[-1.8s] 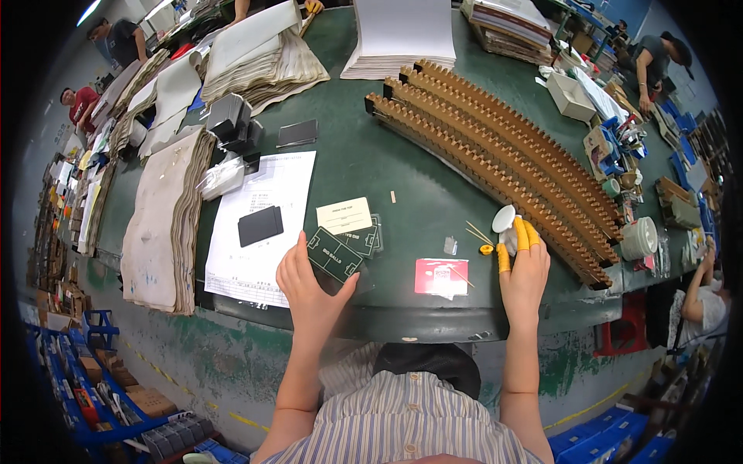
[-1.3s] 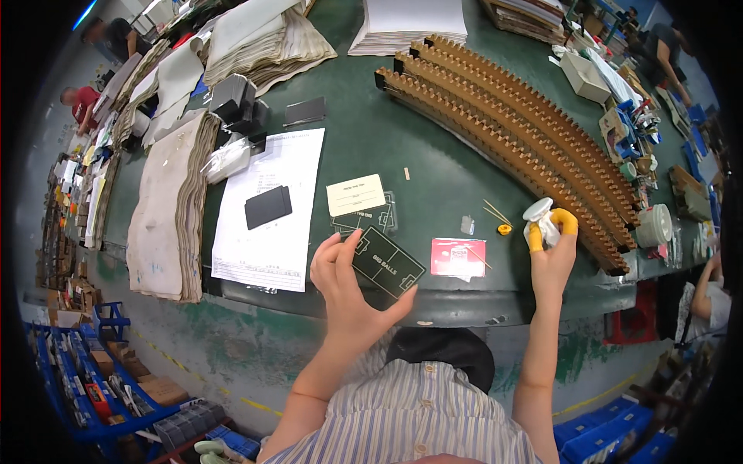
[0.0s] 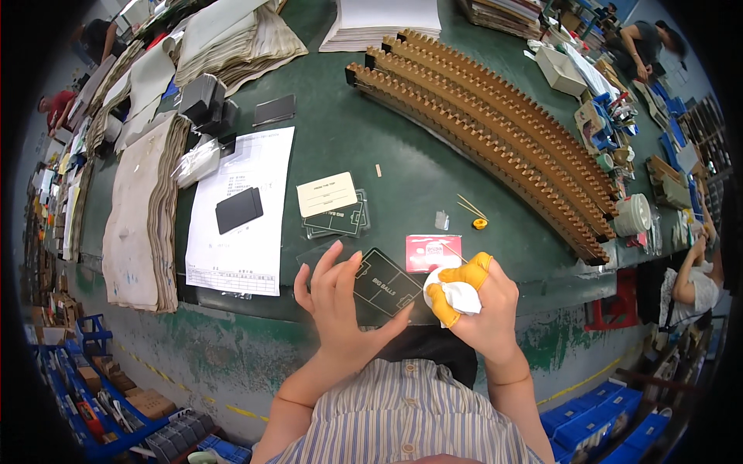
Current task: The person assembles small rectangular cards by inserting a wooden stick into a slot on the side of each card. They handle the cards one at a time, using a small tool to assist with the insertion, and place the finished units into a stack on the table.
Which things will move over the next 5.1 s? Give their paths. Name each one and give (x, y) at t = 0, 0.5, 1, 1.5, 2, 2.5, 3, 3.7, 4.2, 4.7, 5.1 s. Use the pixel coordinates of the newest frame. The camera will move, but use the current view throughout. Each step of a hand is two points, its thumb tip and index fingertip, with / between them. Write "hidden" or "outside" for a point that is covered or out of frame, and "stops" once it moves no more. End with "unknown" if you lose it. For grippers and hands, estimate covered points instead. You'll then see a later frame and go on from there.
green and cream printed card: (384, 287) (374, 274) (362, 275) (397, 283) (377, 273) (371, 280) (367, 282) (405, 297) (401, 267) (410, 268) (417, 271)
white round pad with cloth: (452, 292) (480, 282) (498, 260) (521, 238) stops
left hand: (402, 307)/(359, 253) (396, 305)/(343, 243) (329, 314)/(388, 245) (415, 326)/(389, 230) (402, 307)/(364, 225) (398, 310)/(359, 235) (395, 316)/(357, 239) (419, 338)/(397, 256) (410, 289)/(404, 284) (414, 322)/(420, 314) (406, 301)/(408, 293)
right hand: (434, 291)/(448, 276) (484, 279)/(479, 261) (515, 259)/(508, 242) (527, 244)/(534, 230) (487, 269)/(488, 253) (471, 274)/(439, 264) (493, 270)/(434, 254) (386, 337)/(406, 237) (398, 285)/(412, 232) (405, 280)/(427, 234) (400, 287)/(433, 229)

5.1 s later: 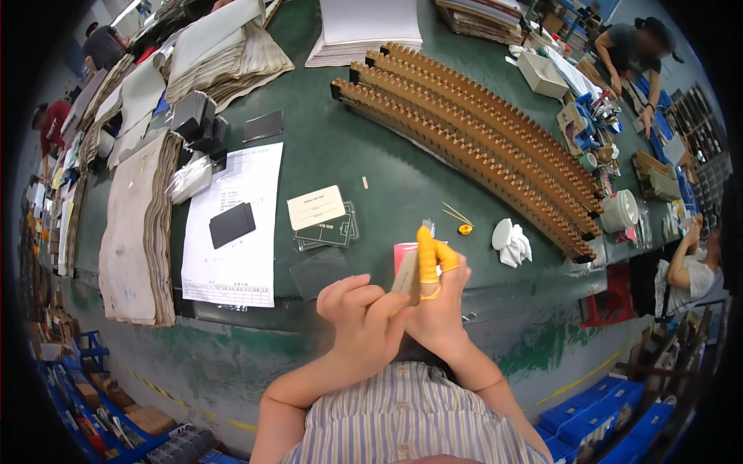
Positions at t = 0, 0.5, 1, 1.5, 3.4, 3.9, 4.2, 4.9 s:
green and cream printed card: (406, 278) (406, 304) (369, 291) (368, 292) (362, 295) (363, 297) (381, 300) (401, 310)
left hand: (397, 307)/(398, 299) (408, 340)/(406, 263) (399, 333)/(361, 249) (397, 334)/(362, 252) (389, 331)/(357, 255) (392, 333)/(359, 257) (405, 341)/(380, 261) (407, 341)/(406, 265)
right hand: (391, 294)/(420, 237) (375, 347)/(407, 254) (430, 278)/(429, 262) (425, 275)/(421, 263) (429, 274)/(427, 260) (434, 274)/(431, 262) (463, 286)/(458, 265) (424, 333)/(422, 331)

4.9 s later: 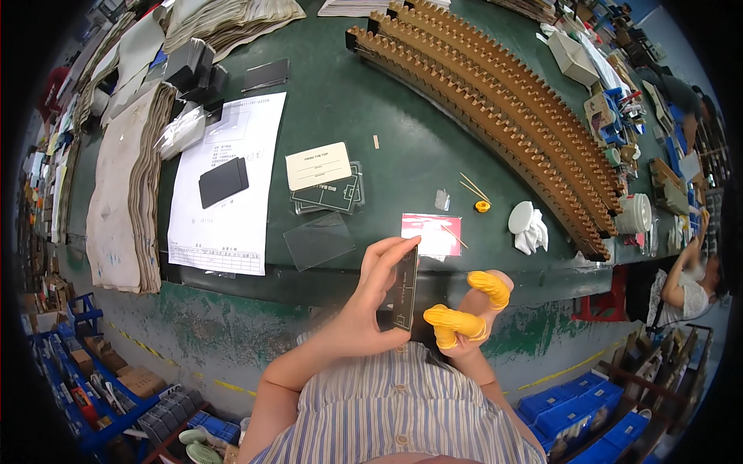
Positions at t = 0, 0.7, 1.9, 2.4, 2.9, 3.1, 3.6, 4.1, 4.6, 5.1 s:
green and cream printed card: (405, 290) (404, 292) (403, 295) (402, 294) (403, 293) (402, 296) (398, 295) (372, 280) (373, 281) (355, 271)
left hand: (408, 324)/(415, 240) (406, 327)/(413, 241) (400, 327)/(414, 245) (401, 325)/(412, 245) (400, 325)/(415, 245) (395, 322)/(414, 246) (397, 324)/(411, 246) (391, 313)/(378, 231) (392, 314)/(378, 232) (348, 307)/(382, 232)
right hand: (427, 316)/(426, 315) (420, 315)/(424, 313) (420, 313)/(429, 303) (412, 315)/(450, 279) (418, 319)/(452, 281) (422, 299)/(423, 287) (427, 289)/(423, 280) (451, 248)/(434, 233) (445, 246)/(428, 233) (448, 242)/(432, 229)

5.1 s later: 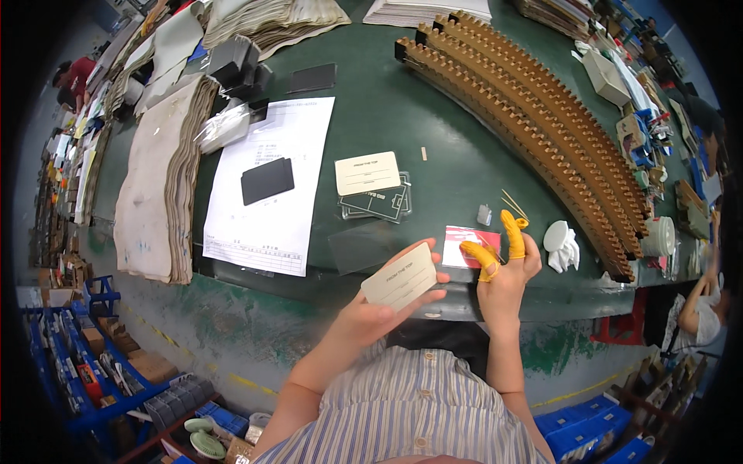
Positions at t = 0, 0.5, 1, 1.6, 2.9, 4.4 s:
green and cream printed card: (399, 278) (421, 295) (430, 299) (419, 291) (431, 304) (430, 307)
left hand: (393, 313)/(425, 242) (429, 331)/(436, 248) (428, 331)/(444, 252) (423, 328)/(430, 245) (425, 338)/(450, 257) (425, 339)/(448, 262)
right hand: (486, 255)/(472, 242) (500, 283)/(501, 271) (487, 284)/(479, 268) (480, 265)/(465, 252) (456, 311)/(464, 293) (443, 323)/(470, 294)

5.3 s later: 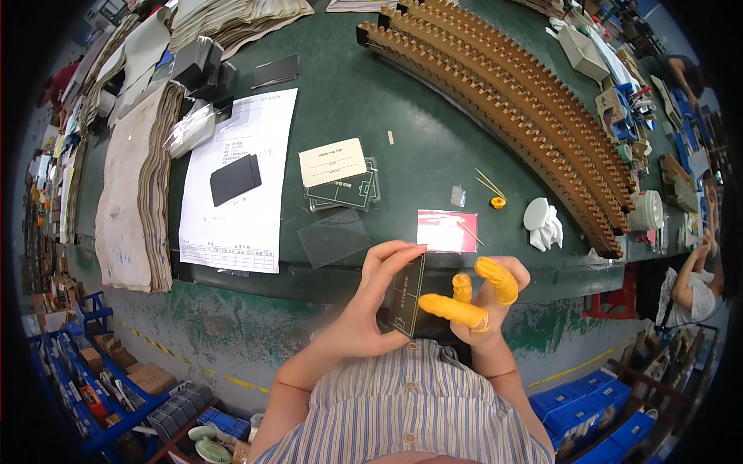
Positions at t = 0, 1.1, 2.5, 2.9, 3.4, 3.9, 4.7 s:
right hand: (427, 304)/(439, 289) (419, 318)/(442, 291) (437, 296)/(452, 270) (428, 300)/(444, 278) (425, 306)/(440, 279) (419, 314)/(446, 273) (445, 293)/(428, 275)

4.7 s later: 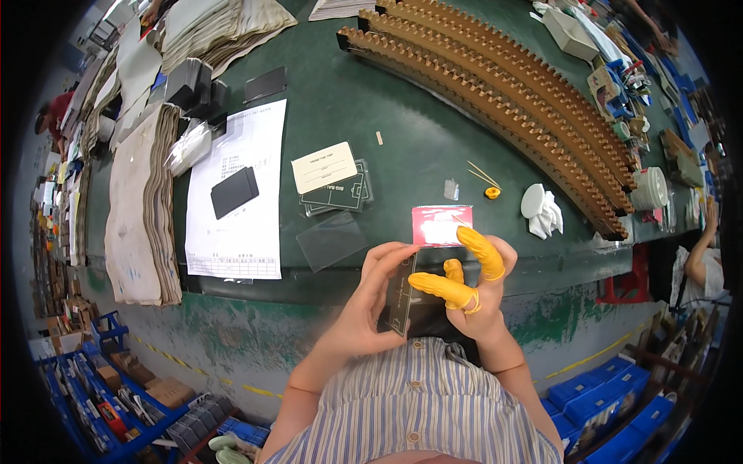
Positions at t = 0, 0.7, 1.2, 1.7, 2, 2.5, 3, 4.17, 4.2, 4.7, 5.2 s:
green and cream printed card: (402, 281) (403, 272) (411, 270) (395, 278) (381, 272) (391, 268) (396, 259) stops
white round pad with cloth: (540, 209) (538, 209) (485, 277) (440, 279) (446, 283) (533, 219) (540, 214) stops
thin wooden toothpick: (468, 226) (468, 226) (468, 226) (468, 226) (468, 226) (468, 226) (468, 226) (462, 217) (461, 217) (455, 219) (456, 211)
right hand: (443, 287)/(426, 270) (533, 220)/(556, 195) (462, 276)/(506, 231) (427, 271)/(468, 196) (439, 273)/(476, 206) (521, 221)/(557, 195) (468, 240)/(478, 221) (470, 229)/(477, 210) (470, 227)/(476, 209) (474, 229)/(470, 210) (472, 231)/(463, 200)

